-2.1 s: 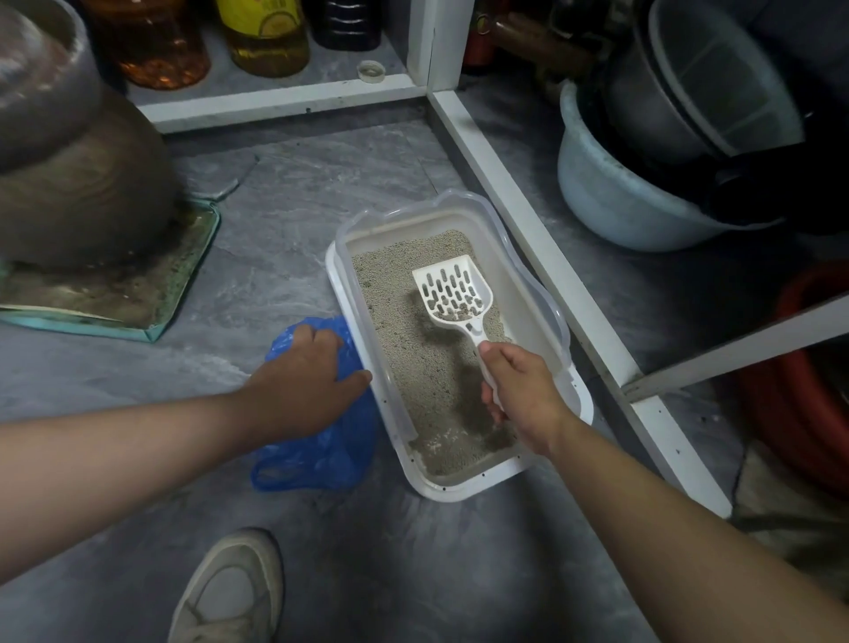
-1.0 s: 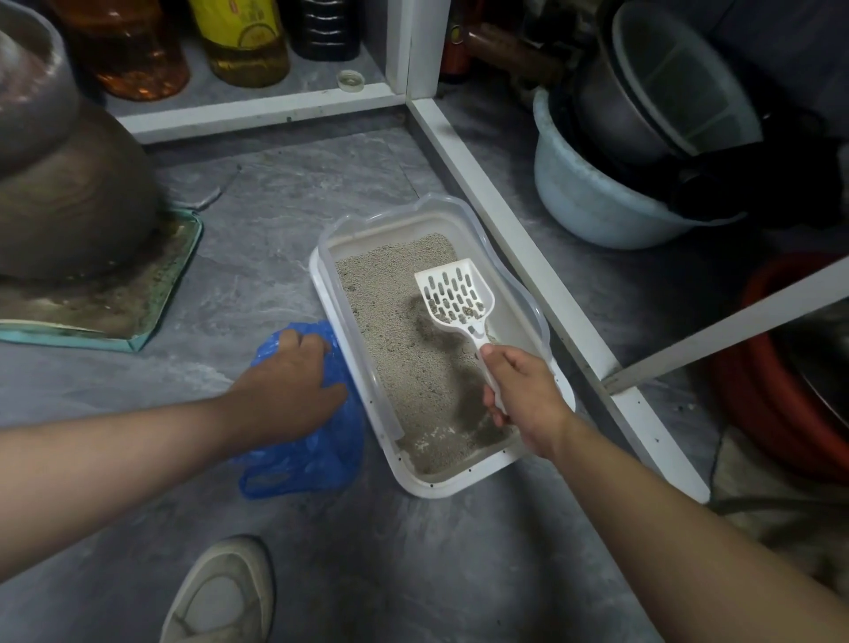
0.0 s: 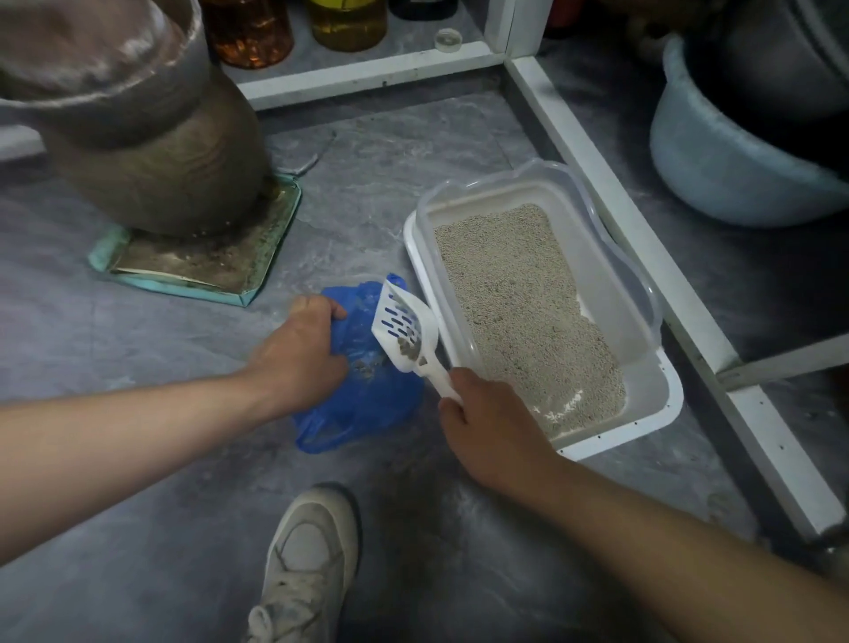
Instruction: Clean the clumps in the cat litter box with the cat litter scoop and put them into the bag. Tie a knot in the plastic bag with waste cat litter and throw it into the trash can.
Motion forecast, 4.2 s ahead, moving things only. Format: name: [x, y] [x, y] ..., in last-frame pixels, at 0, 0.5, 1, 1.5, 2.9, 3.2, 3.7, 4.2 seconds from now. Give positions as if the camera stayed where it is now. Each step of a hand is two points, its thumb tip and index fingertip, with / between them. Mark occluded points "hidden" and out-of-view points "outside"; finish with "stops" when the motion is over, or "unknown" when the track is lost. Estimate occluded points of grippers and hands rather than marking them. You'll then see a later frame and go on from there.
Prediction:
white slotted litter scoop: [413, 341] [400, 355] [415, 359] [417, 359] [535, 362] [508, 324] [508, 324] hidden
blue plastic bag: [363, 374] [367, 378] [374, 375] [371, 375] [381, 374] [361, 360] hidden hidden
left hand: [336, 354]/[343, 313] [346, 356]/[357, 320] [353, 358]/[361, 319] [354, 357]/[361, 319] [357, 363]/[371, 326] [315, 350]/[343, 307] unknown
right hand: [444, 393]/[447, 388] [442, 410]/[432, 373] [454, 409]/[444, 384] [456, 408]/[447, 386] [559, 345]/[576, 370] [508, 289]/[513, 291] outside unknown

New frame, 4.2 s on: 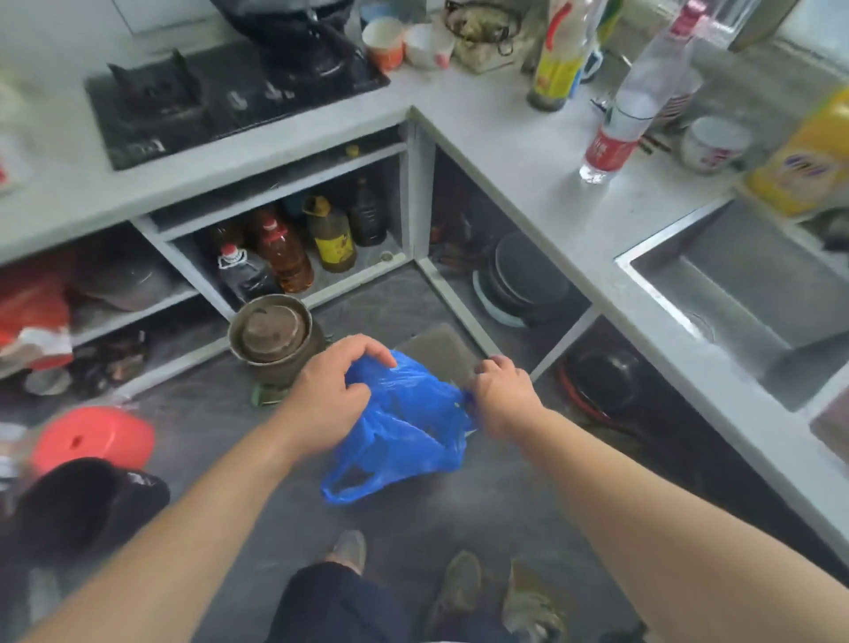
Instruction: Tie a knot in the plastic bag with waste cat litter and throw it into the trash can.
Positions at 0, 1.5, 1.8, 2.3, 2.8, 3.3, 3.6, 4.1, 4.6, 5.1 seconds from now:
blue plastic bag: [402, 424] [338, 563] [335, 478] [264, 479] [312, 470] [420, 440] [363, 388] [190, 257] [173, 272] [156, 235]
left hand: [350, 394]/[390, 369] [299, 475]/[287, 479] [196, 347]/[193, 353] [177, 359]/[172, 363] [269, 369]/[265, 324] [423, 372]/[427, 323] [350, 286]/[366, 285] [211, 195]/[215, 193] [188, 196]/[205, 179] [184, 187]/[193, 169]
right hand: [467, 402]/[469, 398] [392, 508]/[413, 565] [514, 556]/[495, 582] [406, 495]/[406, 501] [420, 428]/[407, 440] [381, 322]/[391, 342] [370, 278]/[358, 262] [194, 230]/[222, 240] [208, 195]/[208, 190] [196, 202]/[201, 176]

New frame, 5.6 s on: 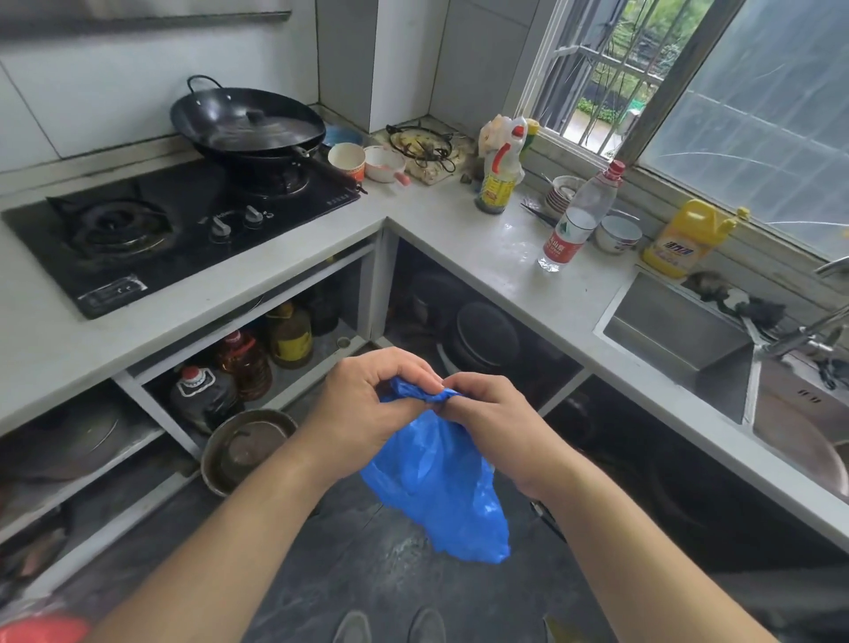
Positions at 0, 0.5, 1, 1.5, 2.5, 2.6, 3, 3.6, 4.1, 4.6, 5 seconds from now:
blue plastic bag: [438, 477] [425, 472] [507, 503] outside outside outside outside outside outside outside outside
left hand: [434, 400]/[441, 389] [428, 407]/[434, 391] [507, 444]/[498, 425] [490, 617]/[492, 608] outside outside outside outside outside outside outside
right hand: [434, 406]/[426, 414] [439, 418]/[448, 419] [502, 441]/[519, 441] [508, 607]/[476, 590] outside outside [464, 629]/outside outside outside outside outside

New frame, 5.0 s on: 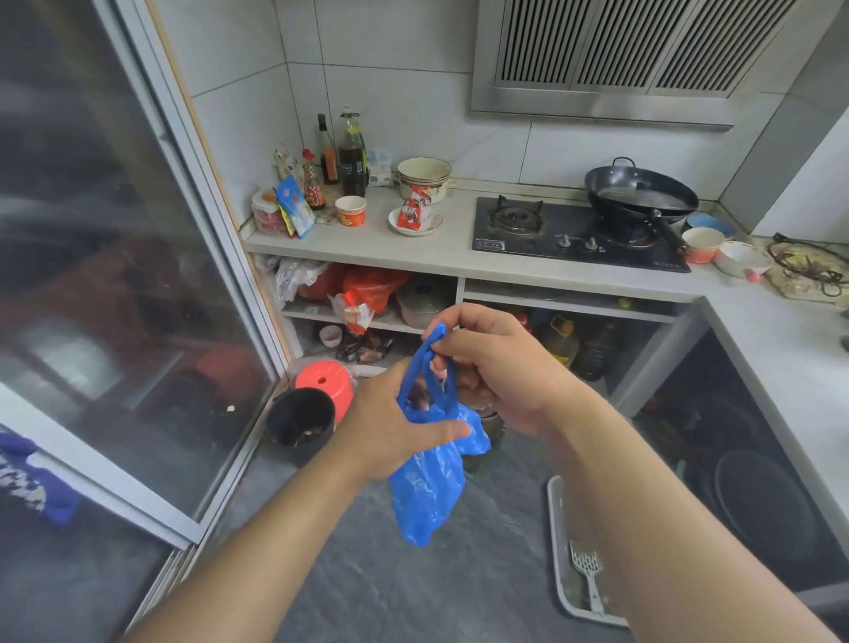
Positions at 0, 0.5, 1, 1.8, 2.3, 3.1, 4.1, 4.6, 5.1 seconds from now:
blue plastic bag: [431, 471] [434, 437] [417, 434] [266, 383] [323, 336] [267, 309] [274, 350] [286, 389] [284, 361]
left hand: [468, 423]/[447, 379] [442, 441]/[435, 403] [429, 443]/[407, 418] [303, 419]/[278, 389] [276, 369]/[275, 367] [220, 343]/[219, 345] [239, 376]/[240, 377] [245, 398]/[245, 400] [253, 364]/[255, 365]
right hand: [440, 350]/[430, 345] [439, 323]/[457, 330] [412, 313]/[441, 325] [284, 310]/[297, 315] [326, 323]/[328, 325] [288, 314]/[285, 313] [281, 365]/[278, 364] [292, 409]/[288, 404] [291, 375]/[294, 380]

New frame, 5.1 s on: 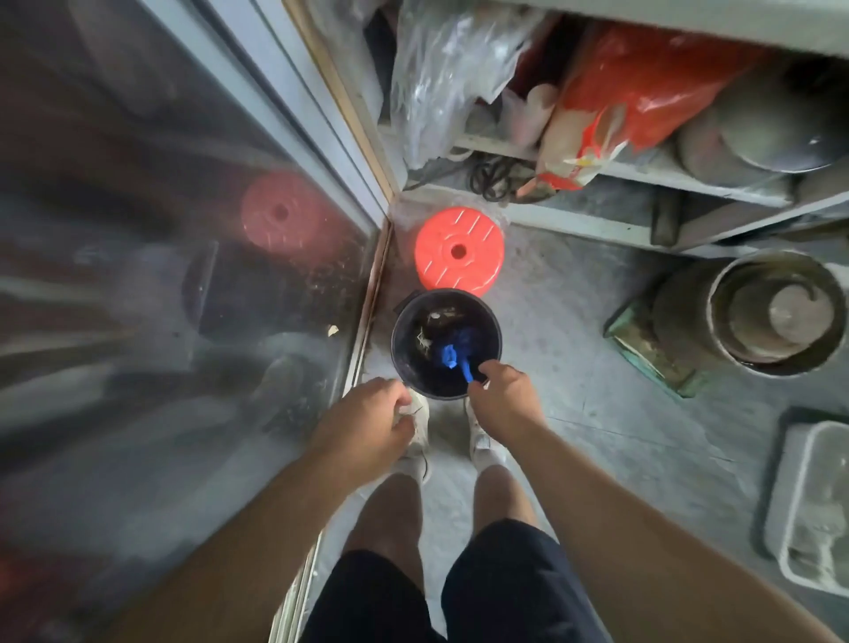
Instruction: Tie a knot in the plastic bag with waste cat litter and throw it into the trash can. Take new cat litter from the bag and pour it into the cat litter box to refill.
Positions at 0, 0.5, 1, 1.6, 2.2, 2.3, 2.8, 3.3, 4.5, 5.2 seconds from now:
blue plastic bag: [458, 353] [528, 579] hidden hidden hidden hidden hidden hidden hidden hidden
left hand: [411, 410]/[409, 399] [559, 604]/[551, 535] outside outside outside outside outside outside outside outside
right hand: [478, 385]/[477, 381] [674, 632]/[686, 562] outside outside outside outside outside outside outside outside

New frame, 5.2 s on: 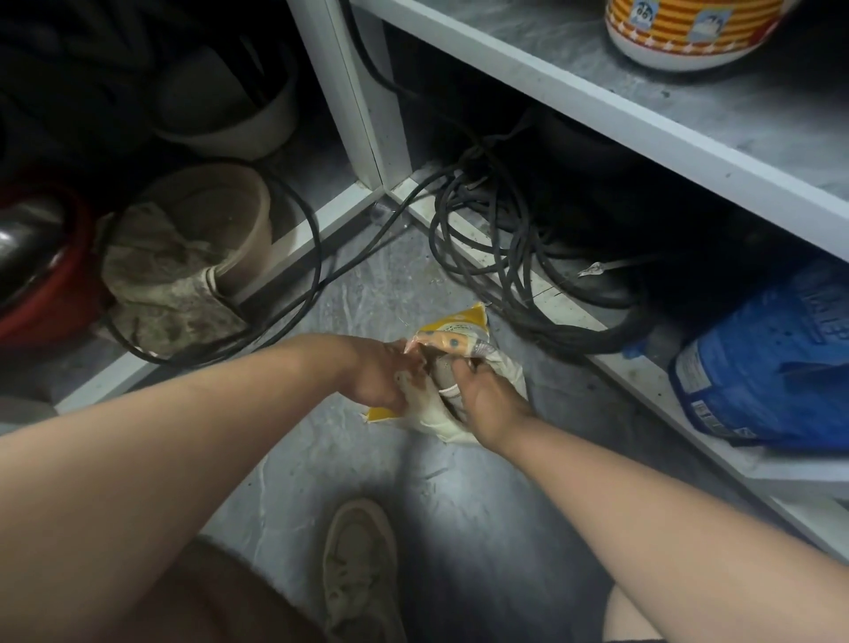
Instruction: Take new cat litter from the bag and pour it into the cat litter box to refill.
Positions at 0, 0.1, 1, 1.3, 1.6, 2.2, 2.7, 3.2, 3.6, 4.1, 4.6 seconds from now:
white slotted litter scoop: [36, 599] [36, 599] [36, 599] [36, 599] [36, 599] [36, 599] [36, 599] [31, 597] [17, 604] outside outside
white paper cup: [450, 379] [452, 378] [446, 350] [438, 330] [395, 323] outside outside outside outside outside outside
left hand: [413, 404]/[428, 357] [410, 405]/[426, 353] [436, 399]/[449, 317] [441, 374]/[439, 304] [399, 379]/[397, 276] outside outside [55, 591]/[50, 563] [32, 598]/[41, 566] outside outside
right hand: [471, 401]/[455, 371] [480, 402]/[464, 373] [472, 374]/[467, 348] [429, 376]/[450, 288] [386, 385]/[394, 305] outside outside outside outside outside outside

